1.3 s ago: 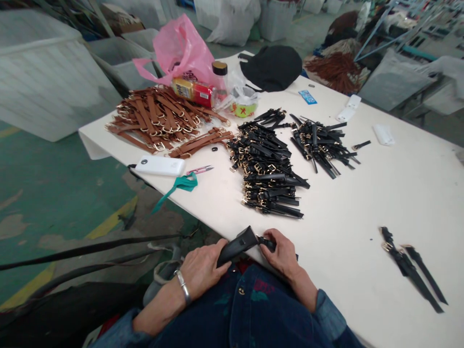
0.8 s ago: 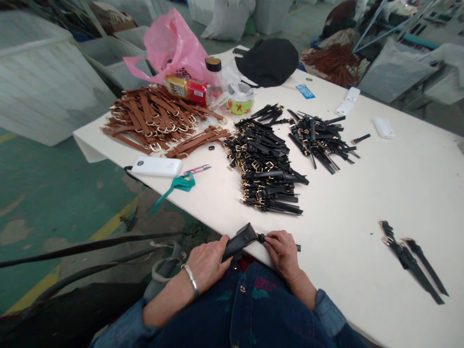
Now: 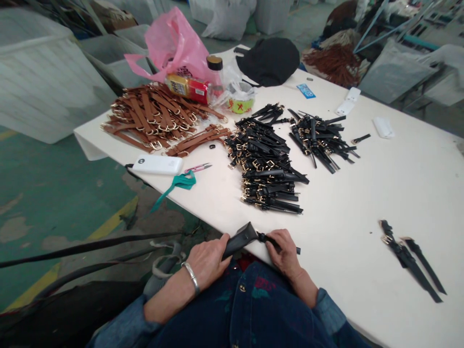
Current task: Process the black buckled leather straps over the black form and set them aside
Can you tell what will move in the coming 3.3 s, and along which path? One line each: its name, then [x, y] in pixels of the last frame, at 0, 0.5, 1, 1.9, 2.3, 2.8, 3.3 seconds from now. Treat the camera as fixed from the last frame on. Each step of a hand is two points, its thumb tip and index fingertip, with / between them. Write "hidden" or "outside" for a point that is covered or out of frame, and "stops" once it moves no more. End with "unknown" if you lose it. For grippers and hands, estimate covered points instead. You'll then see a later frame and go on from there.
black handheld form tool: [239, 241] [247, 237] [249, 235] [247, 234] [250, 231] [249, 233] [248, 236]
left hand: [230, 256]/[228, 245] [237, 251]/[239, 237] [243, 246]/[240, 234] [239, 248]/[236, 236] [243, 244]/[240, 233] [242, 247]/[239, 236] [240, 250]/[237, 239]
right hand: [270, 242]/[267, 236] [270, 243]/[267, 235] [271, 242]/[271, 230] [270, 243]/[269, 229] stops

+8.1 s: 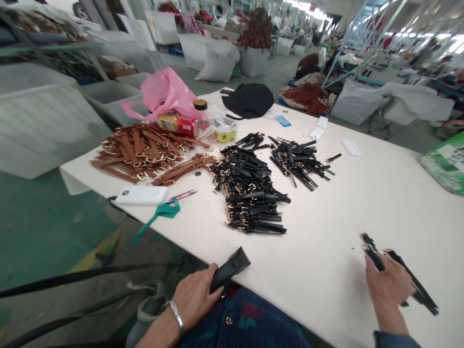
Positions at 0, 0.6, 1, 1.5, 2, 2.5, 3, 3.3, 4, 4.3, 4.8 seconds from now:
black handheld form tool: [230, 269] [221, 270] [219, 266] [230, 258] [231, 255] [232, 255] [232, 255] [228, 260] [235, 255] [233, 259] [237, 253]
black buckled leather strap: hidden [258, 236] [264, 259] [267, 260] stops
left hand: [219, 287]/[217, 276] [212, 289]/[210, 280] [211, 286]/[208, 276] [224, 273]/[219, 265] [223, 271]/[218, 263] [224, 271]/[219, 263] [224, 273]/[218, 264] [220, 277]/[216, 268] [229, 269]/[224, 261] [227, 276]/[220, 267] [229, 270]/[223, 262]

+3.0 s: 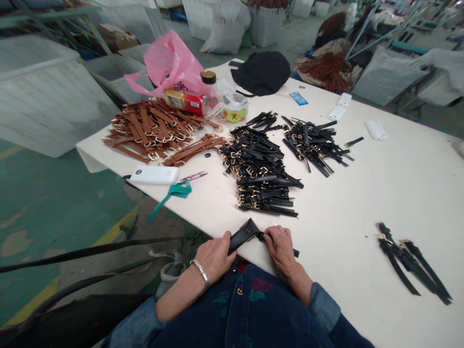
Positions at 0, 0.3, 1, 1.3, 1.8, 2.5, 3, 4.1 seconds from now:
black handheld form tool: [242, 236] [239, 240] [246, 236] [244, 240] [248, 234] [243, 233] [250, 229] [249, 238]
black buckled leather strap: [277, 244] [277, 242] [280, 244] [280, 244] [281, 243] [280, 241] [279, 242] [288, 246]
left hand: [235, 251]/[229, 243] [231, 255]/[227, 246] [240, 249]/[235, 240] [238, 254]/[232, 246] [240, 249]/[234, 241] [238, 248]/[231, 241] [244, 243]/[237, 235] [239, 249]/[238, 237]
right hand: [266, 236]/[265, 238] [265, 231]/[264, 234] [268, 234]/[266, 234] [264, 242]/[265, 235] [265, 240]/[265, 234] [265, 240]/[266, 236] [265, 241]/[266, 235] [273, 247]/[273, 239]

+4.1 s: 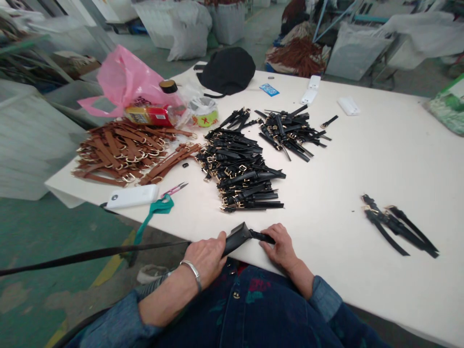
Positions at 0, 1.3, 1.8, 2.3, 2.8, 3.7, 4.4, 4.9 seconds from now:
black handheld form tool: [235, 240] [242, 231] [230, 236] [229, 236] [226, 243] [213, 248] [234, 250] [243, 242]
black buckled leather strap: [270, 240] [273, 239] [268, 238] [267, 239] [293, 233] [371, 234] stops
black buckled leather strap: hidden hidden hidden hidden hidden [247, 217] [271, 239] [275, 241]
left hand: [225, 253]/[224, 242] [235, 246]/[231, 238] [224, 251]/[218, 245] [222, 251]/[218, 244] [219, 258]/[213, 251] [206, 267]/[201, 260] [230, 269]/[224, 262] [242, 260]/[231, 256]
right hand: [263, 242]/[262, 234] [262, 241]/[262, 233] [263, 242]/[263, 234] [254, 239]/[254, 232] [290, 237]/[289, 228] [262, 222]/[257, 220] [257, 244]/[255, 235] [263, 242]/[261, 236]

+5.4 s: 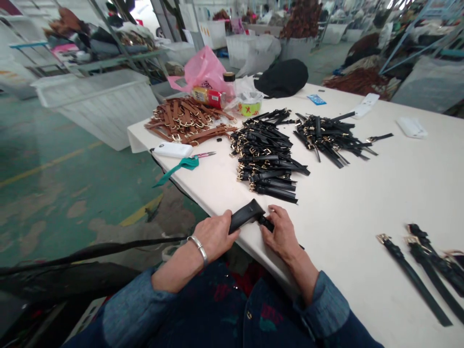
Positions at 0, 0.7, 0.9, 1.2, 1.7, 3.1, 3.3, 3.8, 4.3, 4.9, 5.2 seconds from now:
black handheld form tool: [245, 215] [245, 216] [245, 216] [245, 215] [236, 213] [233, 213] [237, 211] [239, 212] [239, 212] [246, 207] [239, 211]
black buckled leather strap: [277, 230] [275, 230] [276, 231] [277, 231] [276, 227] [271, 230] [271, 231] [268, 227] [272, 227] stops
left hand: [238, 231]/[229, 224] [238, 232]/[229, 226] [238, 231]/[229, 226] [237, 229]/[229, 224] [228, 224]/[221, 220] [221, 224]/[219, 217] [226, 221]/[224, 215] [227, 223]/[230, 207] [228, 224]/[233, 207] [239, 219]/[237, 211] [230, 223]/[231, 215]
right hand: [265, 227]/[265, 222] [269, 229]/[266, 223] [270, 230]/[270, 224] [266, 225]/[263, 220] [264, 219]/[263, 222] [262, 211]/[262, 215] [263, 211]/[262, 214] [259, 224]/[262, 214] stops

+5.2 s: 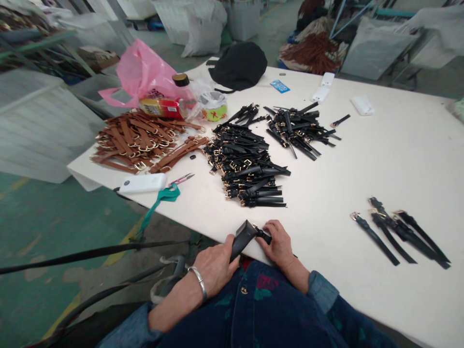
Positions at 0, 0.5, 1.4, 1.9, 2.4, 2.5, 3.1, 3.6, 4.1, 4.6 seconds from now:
black handheld form tool: [241, 239] [240, 237] [236, 244] [242, 242] [244, 242] [242, 243] [244, 246] [243, 244] [235, 245] [236, 245]
black buckled leather strap: [273, 242] [272, 241] [272, 234] stops
left hand: [237, 256]/[235, 245] [237, 253]/[236, 242] [230, 257]/[229, 246] [232, 260]/[234, 245] [233, 261]/[234, 247] [233, 260]/[233, 248] [235, 263]/[235, 250] [233, 261]/[233, 248] [226, 258]/[226, 249] [230, 258]/[229, 249]
right hand: [261, 237]/[264, 231] [260, 238]/[261, 227] [259, 242]/[254, 234] [261, 241]/[255, 234] [262, 240]/[256, 233] [262, 240]/[256, 234] [262, 238]/[256, 234] [263, 237]/[256, 233] [270, 235]/[262, 227] [271, 239]/[267, 232]

